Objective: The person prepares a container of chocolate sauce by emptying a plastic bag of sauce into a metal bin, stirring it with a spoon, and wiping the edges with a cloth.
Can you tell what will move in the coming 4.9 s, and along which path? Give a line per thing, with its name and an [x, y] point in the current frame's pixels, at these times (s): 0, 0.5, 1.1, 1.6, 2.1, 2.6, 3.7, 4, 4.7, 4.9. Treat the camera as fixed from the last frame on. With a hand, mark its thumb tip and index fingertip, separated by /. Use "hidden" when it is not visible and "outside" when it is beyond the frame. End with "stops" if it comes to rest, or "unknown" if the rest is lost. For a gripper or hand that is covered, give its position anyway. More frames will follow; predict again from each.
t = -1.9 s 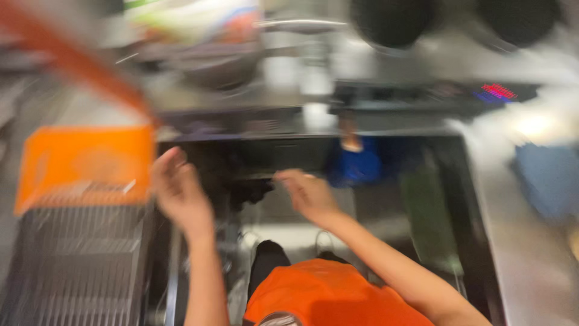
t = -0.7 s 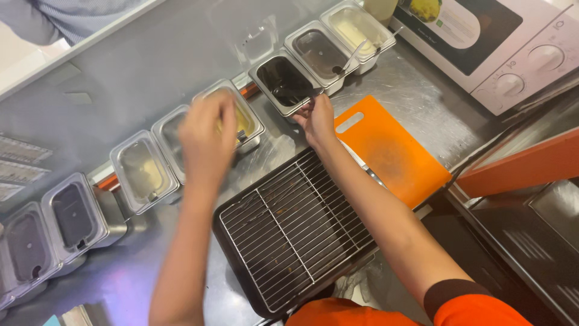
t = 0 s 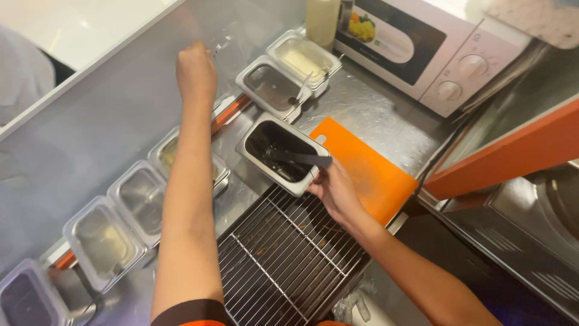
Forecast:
rectangular metal sauce bin: [282, 154] [400, 213] outside outside outside outside outside outside stops
metal spreading spatula: [303, 158] [431, 230] outside outside outside outside outside stops
clear plastic bin lid: [220, 43] [251, 47] hidden hidden hidden hidden hidden hidden hidden hidden
left hand: [205, 53]/[203, 56] [235, 50]/[223, 49] outside unknown
right hand: [323, 155]/[310, 159] [482, 245]/[454, 231] outside outside outside outside outside unknown

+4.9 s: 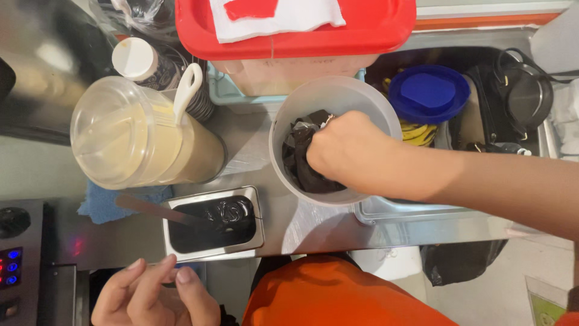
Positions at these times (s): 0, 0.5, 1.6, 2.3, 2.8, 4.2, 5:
white paper tissue: [326, 154] [336, 147] [477, 186] outside [463, 275] hidden hidden
plastic bag of chocolate sauce: [309, 158] [309, 158] [309, 158] [309, 158] [309, 158] [328, 154] [436, 140]
left hand: [175, 270]/[162, 266] [177, 259]/[174, 251] [261, 266]/[265, 261] outside [402, 288]/[402, 282] [300, 152]/[295, 140] [428, 135]/[415, 107]
right hand: [328, 167]/[340, 159] [334, 143]/[336, 133] [496, 200]/[498, 167] outside [461, 278]/[455, 277] [353, 210]/[434, 132] [328, 196]/[418, 124]

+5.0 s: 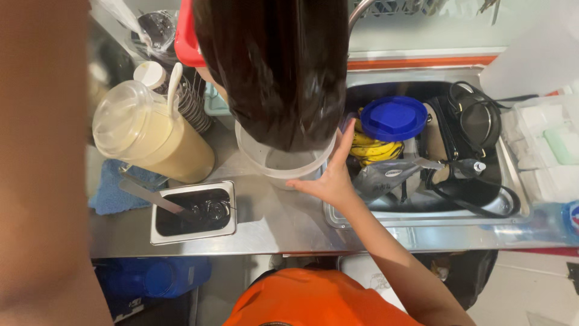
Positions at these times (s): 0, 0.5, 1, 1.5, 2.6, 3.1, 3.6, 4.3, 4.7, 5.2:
plastic bag of chocolate sauce: [276, 68] [357, 107] [383, 174] [341, 225] [268, 257] [286, 253] [254, 257] [245, 226] [274, 226] [254, 211]
left hand: [299, 85]/[280, 62] [315, 178]/[317, 152] [308, 188]/[315, 156] unknown
right hand: [289, 184]/[356, 121] [289, 182]/[425, 128] [403, 171]/[452, 148] [382, 232]/[370, 200] [288, 208]/[273, 191] [311, 200]/[288, 192] [261, 272]/[263, 233] [263, 279]/[250, 245] [366, 304]/[350, 218] [295, 229]/[273, 193]

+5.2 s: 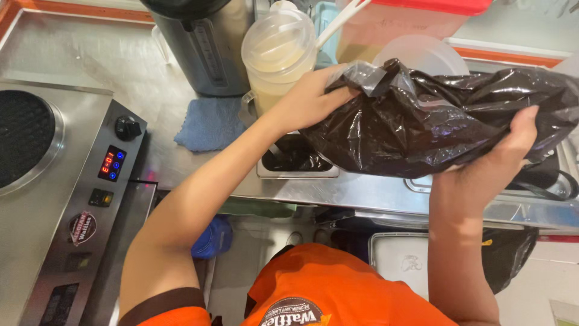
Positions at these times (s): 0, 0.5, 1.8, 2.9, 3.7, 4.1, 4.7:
plastic bag of chocolate sauce: [434, 122] [418, 101] [339, 85] [341, 78] [333, 83] [323, 85] [309, 88]
left hand: [358, 91]/[366, 71] [342, 102]/[348, 95] [309, 118]/[313, 99] [340, 127]/[301, 54] [331, 125]/[315, 89] [329, 128]/[314, 95] [321, 116]/[314, 102]
right hand: [539, 112]/[500, 90] [526, 79]/[487, 61] [384, 36]/[393, 28] [373, 24]/[384, 23] [338, 74]/[341, 49] [299, 99]/[327, 59] [337, 153]/[376, 23]

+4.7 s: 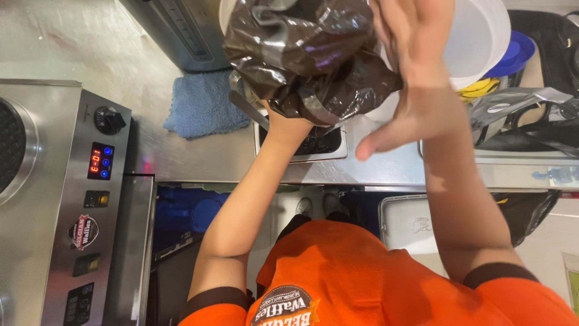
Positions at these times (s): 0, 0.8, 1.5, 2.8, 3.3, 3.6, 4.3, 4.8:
plastic bag of chocolate sauce: [308, 59] [310, 63] [309, 60] [451, 71] [473, 86] [448, 111] [441, 116] [445, 115]
left hand: [324, 91]/[315, 76] [327, 106]/[304, 71] [329, 108]/[316, 75] [383, 116]/[393, 59] [396, 135]/[442, 85] [328, 90]/[336, 56] [166, 159]/[180, 154] [172, 156]/[185, 153]
right hand: [347, 151]/outside [325, 81]/[358, 26] [332, 100]/[338, 49] [367, 104]/[390, 70] [365, 108]/[383, 73] [401, 93]/[400, 83] [405, 96]/[402, 93] [420, 94]/[405, 105]

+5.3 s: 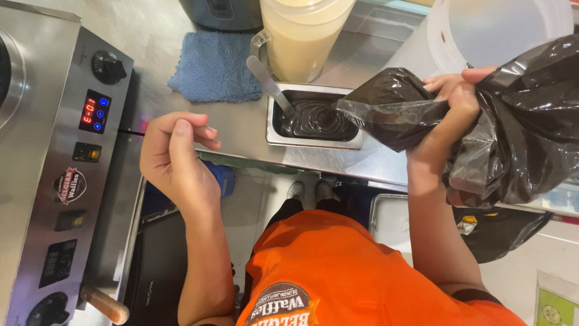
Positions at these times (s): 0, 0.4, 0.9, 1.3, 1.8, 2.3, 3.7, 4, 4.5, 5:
metal spreading spatula: [271, 86] [271, 86] [271, 86] [271, 86] [271, 86] [268, 86] [274, 99] [269, 99] stops
plastic bag of chocolate sauce: [484, 122] [481, 122] [479, 124] [476, 129] [479, 126] [471, 127] [456, 125] [458, 123] [451, 118] [457, 120]
left hand: [181, 123]/[198, 120] [183, 125]/[198, 123] [362, 163]/[370, 140] [393, 130]/[389, 103] [396, 129]/[404, 110] [255, 72]/[243, 70] [271, 96]/[263, 100] [260, 98]/[251, 99] [261, 102]/[249, 96] [246, 118]/[248, 120]
right hand: [468, 86]/[438, 98] [467, 85]/[436, 93] [468, 89]/[442, 98] [457, 97]/[445, 94] [457, 97]/[455, 89] [451, 101]/[446, 97] [435, 94]/[433, 91] [441, 85]/[431, 91] [430, 86]/[424, 84] [439, 82]/[427, 88]

